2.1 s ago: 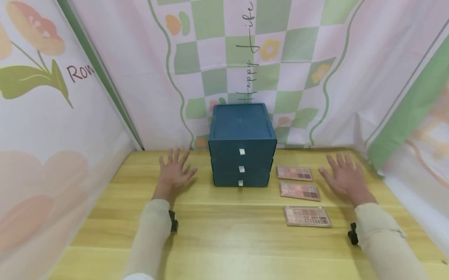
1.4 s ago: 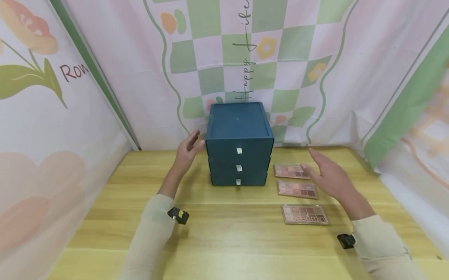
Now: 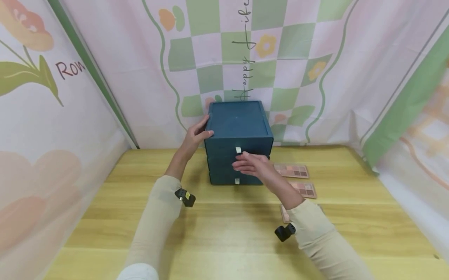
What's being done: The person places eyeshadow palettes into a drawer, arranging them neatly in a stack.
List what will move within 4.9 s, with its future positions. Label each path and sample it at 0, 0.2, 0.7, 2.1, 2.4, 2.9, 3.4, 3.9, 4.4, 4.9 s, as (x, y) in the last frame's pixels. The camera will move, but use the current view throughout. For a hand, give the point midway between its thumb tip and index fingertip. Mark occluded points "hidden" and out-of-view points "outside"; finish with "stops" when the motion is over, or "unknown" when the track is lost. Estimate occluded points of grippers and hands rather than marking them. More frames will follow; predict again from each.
teal plastic drawer with white pull tab: (239, 147) (239, 146) (239, 146) (239, 150) (240, 153) (241, 157) (242, 162) (243, 168) (244, 174) (244, 180)
right hand: (248, 155) (244, 153) (241, 150) (244, 159) (244, 161) (245, 168) (246, 173) (246, 181) (246, 188) (246, 193)

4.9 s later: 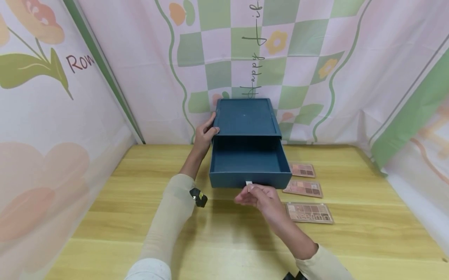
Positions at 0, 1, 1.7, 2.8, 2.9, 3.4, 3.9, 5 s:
right hand: (253, 190) (252, 199) (278, 205) (328, 161) (326, 161) (317, 167) stops

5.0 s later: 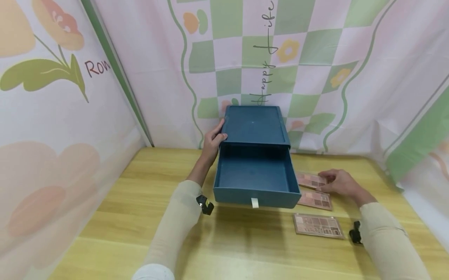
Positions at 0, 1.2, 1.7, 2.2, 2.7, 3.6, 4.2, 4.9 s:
pink eyeshadow palette: (309, 180) (316, 170) (316, 166) (319, 161) (320, 159) (310, 158) (287, 159) (262, 163)
right hand: (327, 182) (336, 173) (338, 168) (342, 165) (343, 163) (334, 162) (311, 162) (282, 165)

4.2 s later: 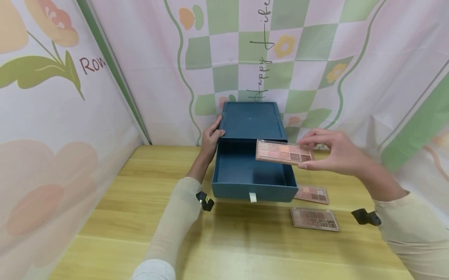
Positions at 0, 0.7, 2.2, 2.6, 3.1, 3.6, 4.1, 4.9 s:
pink eyeshadow palette: (284, 153) (259, 158) (240, 169) stops
right hand: (308, 157) (280, 160) (259, 170) (264, 166) (283, 163) (305, 165) (325, 172) (330, 188)

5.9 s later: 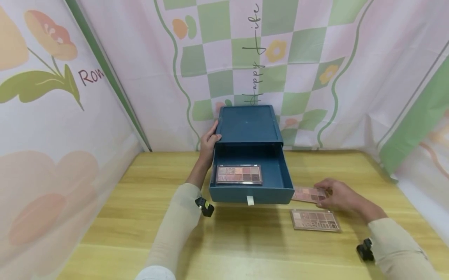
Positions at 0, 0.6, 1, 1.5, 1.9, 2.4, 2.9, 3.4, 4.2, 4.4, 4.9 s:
pink eyeshadow palette: (308, 195) (308, 195) (309, 193) (309, 188) (311, 182) (315, 176) (321, 166) (317, 160) (279, 159) (266, 159) (247, 165)
right hand: (323, 196) (324, 196) (324, 195) (326, 190) (330, 184) (336, 178) (345, 170) (339, 164) (300, 162) (288, 162) (266, 166)

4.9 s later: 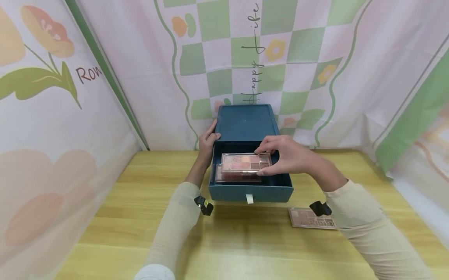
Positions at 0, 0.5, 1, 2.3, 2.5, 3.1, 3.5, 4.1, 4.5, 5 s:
pink eyeshadow palette: (246, 163) (239, 169) stops
right hand: (265, 164) (257, 169) (257, 172) (286, 166) (299, 166) (325, 195) (335, 205) (334, 214) (332, 222) (332, 222)

